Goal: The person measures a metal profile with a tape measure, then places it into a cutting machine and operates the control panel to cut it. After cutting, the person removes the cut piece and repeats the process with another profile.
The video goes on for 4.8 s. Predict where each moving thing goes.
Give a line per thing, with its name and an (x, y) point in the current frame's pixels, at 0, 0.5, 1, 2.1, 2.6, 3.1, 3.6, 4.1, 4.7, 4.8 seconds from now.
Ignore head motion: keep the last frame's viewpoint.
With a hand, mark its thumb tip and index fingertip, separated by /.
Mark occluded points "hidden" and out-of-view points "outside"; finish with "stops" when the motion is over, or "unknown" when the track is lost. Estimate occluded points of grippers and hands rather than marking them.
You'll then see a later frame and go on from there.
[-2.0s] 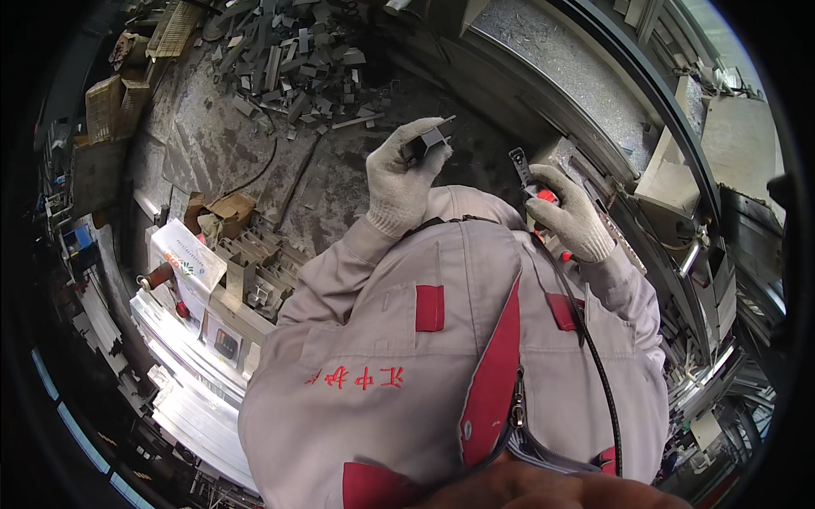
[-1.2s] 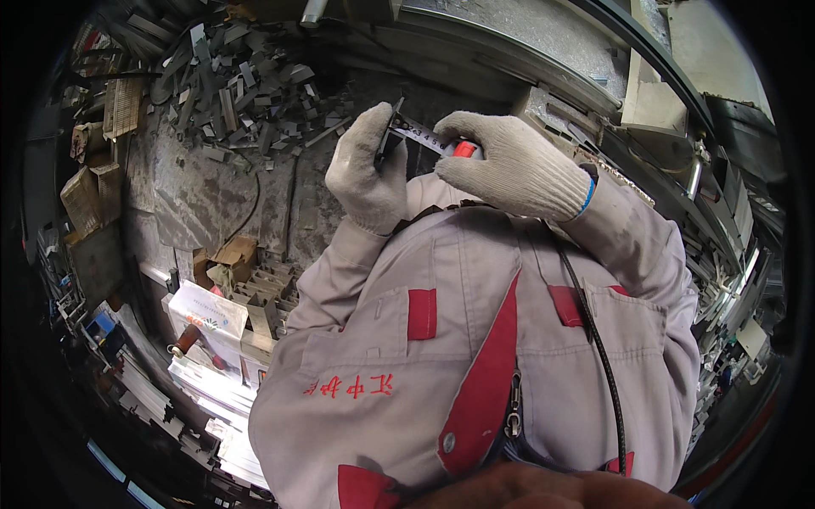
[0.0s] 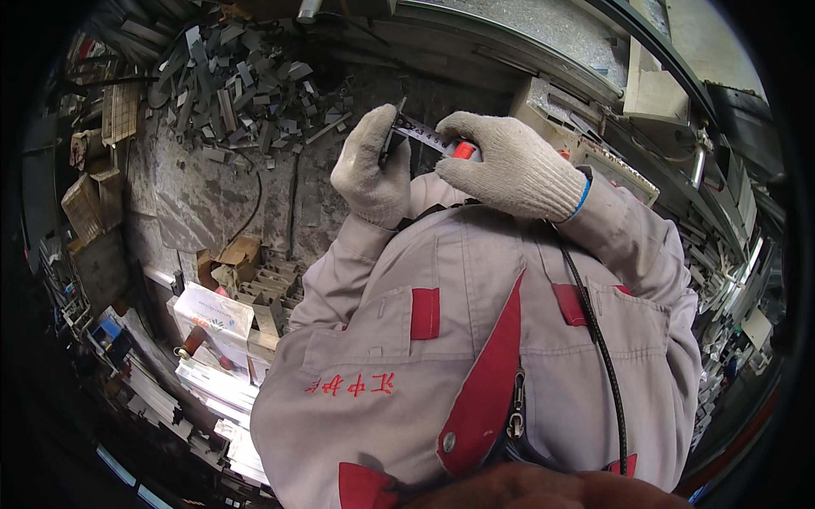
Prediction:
short dark metal profile offcut: (392, 132) (369, 166) hidden hidden hidden hidden hidden hidden hidden hidden
red and teal tape measure: (465, 154) (499, 155) (530, 182) (637, 185) (642, 189) stops
left hand: (397, 136)/(388, 106) (373, 161)/(372, 160) (292, 115)/(291, 114) (351, 189)/(345, 185) (344, 196)/(338, 193) (350, 177)/(344, 173) (349, 182)/(344, 179) (363, 188)/(356, 186) (357, 190)/(348, 185) (365, 172)/(357, 163)
right hand: (444, 164)/(448, 134) (485, 162)/(487, 145) (516, 183)/(530, 154) (633, 185)/(633, 170) (643, 186)/(653, 175) (577, 198)/(569, 206) (573, 197)/(567, 204) (576, 198)/(569, 203) (589, 204)/(583, 210) (589, 205)/(584, 211)

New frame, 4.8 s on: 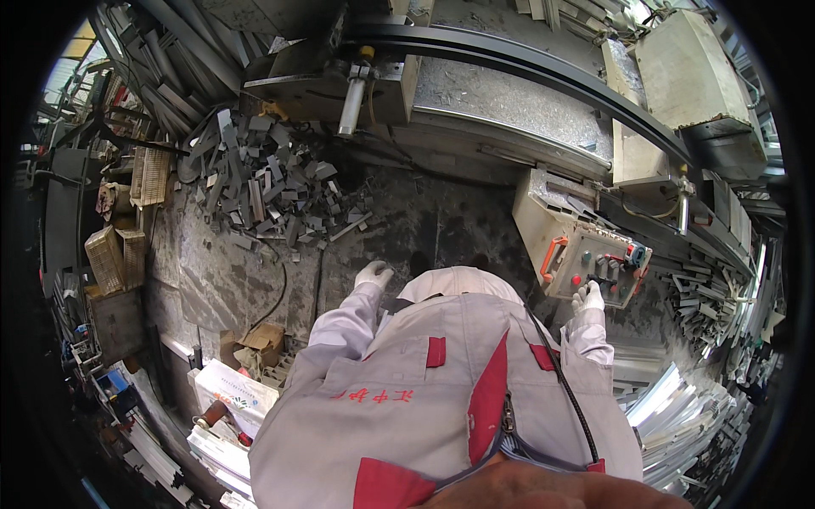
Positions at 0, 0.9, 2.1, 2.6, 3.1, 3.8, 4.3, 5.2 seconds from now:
long dark gray metal profile: (541, 66) (538, 83) (539, 90) (563, 93) (573, 87) stops
left hand: (391, 271)/(382, 262) (485, 65)/(508, 49) (502, 65)/(508, 56) (495, 59)/(502, 51) (493, 74)/(504, 40) (507, 76)/(517, 44) (512, 76)/(522, 46) (514, 76)/(524, 49)
right hand: (591, 278)/(587, 285) (583, 296)/(579, 302) (586, 309)/(580, 313) (582, 297)/(575, 297) (598, 303)/(591, 299) (598, 295)/(611, 291) stops

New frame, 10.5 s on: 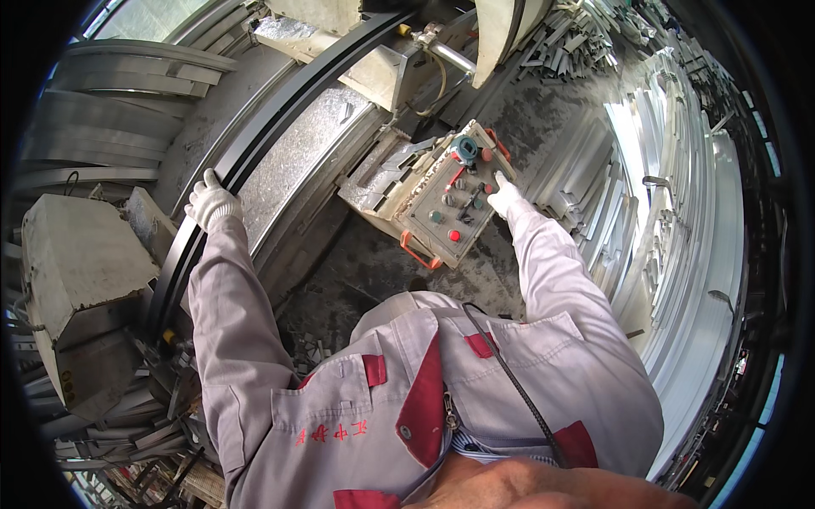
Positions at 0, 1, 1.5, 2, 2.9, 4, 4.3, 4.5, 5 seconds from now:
long dark gray metal profile: (270, 120) (267, 121) (267, 124) (267, 124) (266, 125) (279, 105) (280, 97) stops

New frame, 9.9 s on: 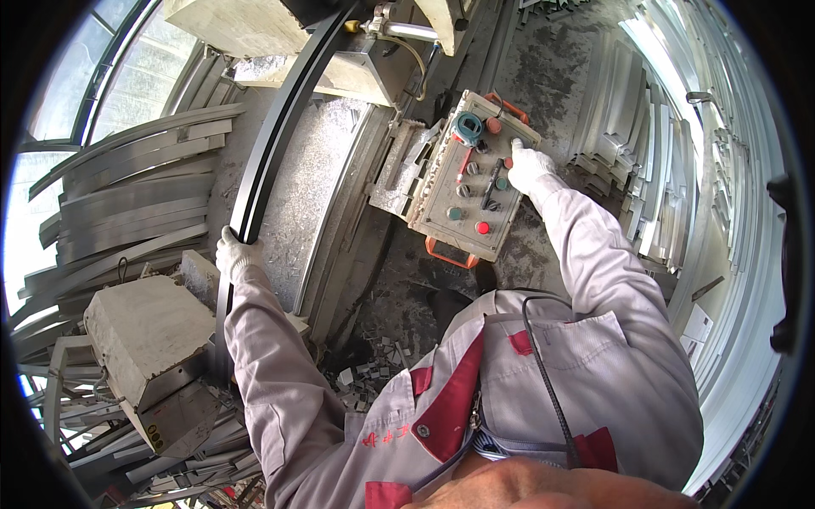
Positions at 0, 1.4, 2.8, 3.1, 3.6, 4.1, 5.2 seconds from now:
long dark gray metal profile: (269, 146) (269, 145) (270, 146) (267, 148) (264, 153) (265, 156) (255, 221)
left hand: (257, 241)/(227, 228) (256, 241)/(228, 227) (257, 240)/(228, 228) (258, 240)/(228, 227) (254, 238)/(226, 228) (259, 241)/(229, 229) (273, 233)/(245, 214)
right hand: (515, 164)/(520, 142) (519, 192)/(525, 167) (512, 194)/(518, 181) (485, 217)/(494, 224) (503, 196)/(506, 206) (492, 205)/(499, 214) (396, 203)/(397, 203)

